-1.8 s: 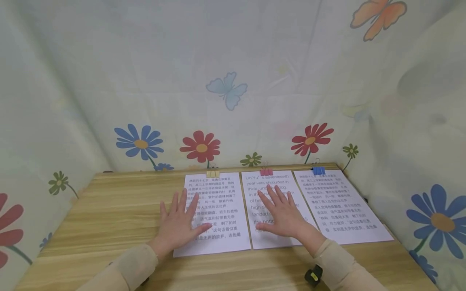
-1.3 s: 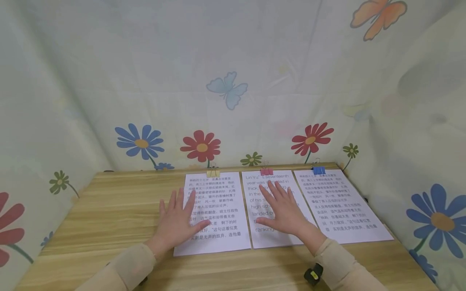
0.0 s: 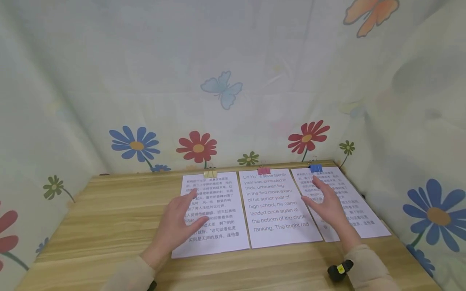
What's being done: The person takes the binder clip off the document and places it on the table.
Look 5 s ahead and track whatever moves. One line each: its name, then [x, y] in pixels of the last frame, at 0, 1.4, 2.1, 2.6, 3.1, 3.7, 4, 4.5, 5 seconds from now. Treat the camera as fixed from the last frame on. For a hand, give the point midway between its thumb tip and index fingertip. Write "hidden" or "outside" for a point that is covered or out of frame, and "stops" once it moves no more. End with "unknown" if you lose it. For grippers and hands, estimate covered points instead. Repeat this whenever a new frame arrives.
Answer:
left hand: [199, 201] [222, 201] [235, 197] [241, 197] [246, 199] [248, 201] stops
right hand: [302, 186] [346, 194] [351, 200] [351, 203] [350, 206] [352, 204] [352, 204] [357, 200] [360, 197]

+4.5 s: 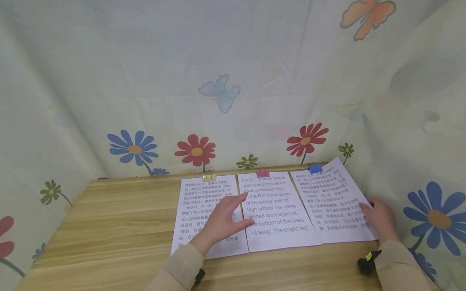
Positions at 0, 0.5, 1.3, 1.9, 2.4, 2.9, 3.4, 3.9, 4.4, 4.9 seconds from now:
blue binder clip: [315, 169] [317, 169] [318, 167] [321, 154] [318, 131] [300, 120] [271, 124] [248, 131] [242, 134] [233, 137]
Chinese text document: [334, 203] [336, 203] [337, 201] [340, 193] [337, 176] [306, 170] [275, 176] [254, 185] [245, 192] [237, 195]
left hand: [247, 205] [249, 204] [268, 200] [270, 198] [269, 188] [258, 158] [250, 131] [243, 120] [233, 114] [230, 118]
right hand: [357, 202] [359, 199] [362, 197] [370, 191] [366, 178] [335, 178] [303, 183] [282, 189] [273, 192] [268, 194]

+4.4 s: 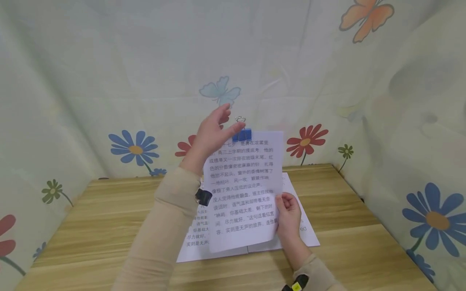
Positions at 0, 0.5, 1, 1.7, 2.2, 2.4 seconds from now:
blue binder clip: [242, 135] [233, 138] [233, 139] [232, 138] [218, 115] [206, 124]
Chinese text document: [245, 192] [237, 195] [236, 197] [236, 195] [246, 189] [254, 185]
left hand: [233, 114] [230, 118] [229, 123] [228, 121] [206, 102] [195, 109]

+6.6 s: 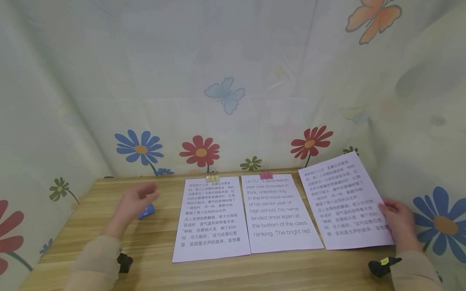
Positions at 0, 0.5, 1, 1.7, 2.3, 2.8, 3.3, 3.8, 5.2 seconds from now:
left hand: [155, 187] [173, 193] [184, 199] [197, 206] [208, 209] [221, 210] [231, 210] [240, 206] [246, 202]
right hand: [374, 200] [370, 201] [367, 203] [368, 206] [358, 201] [331, 197] [306, 200] [294, 201] [292, 205]

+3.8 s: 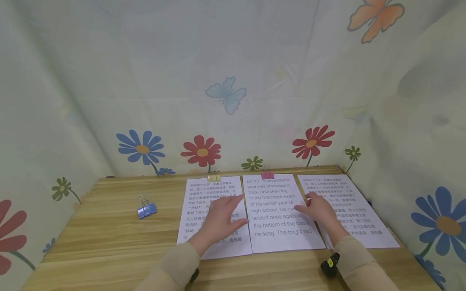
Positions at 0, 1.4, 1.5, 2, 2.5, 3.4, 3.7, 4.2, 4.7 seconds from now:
pink binder clip: [267, 175] [267, 175] [267, 175] [267, 175] [264, 173] [265, 164] [265, 157] [262, 140] [250, 137]
English text document: [280, 212] [279, 211] [279, 211] [279, 211] [278, 210] [282, 204] [284, 198] [277, 185] [268, 180]
left hand: [242, 206] [248, 202] [248, 202] [247, 202] [247, 201] [244, 197] [241, 191] [235, 161] [232, 133]
right hand: [295, 201] [293, 205] [294, 204] [294, 200] [293, 193] [298, 189] [300, 186] [303, 176] [295, 172]

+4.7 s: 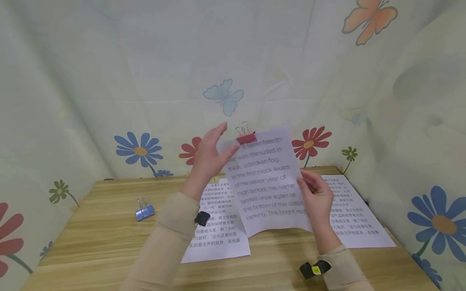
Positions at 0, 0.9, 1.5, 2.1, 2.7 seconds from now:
pink binder clip: [247, 138] [236, 142] [237, 142] [230, 133] [221, 130]
left hand: [229, 134] [230, 127] [230, 129] [219, 122] [209, 119]

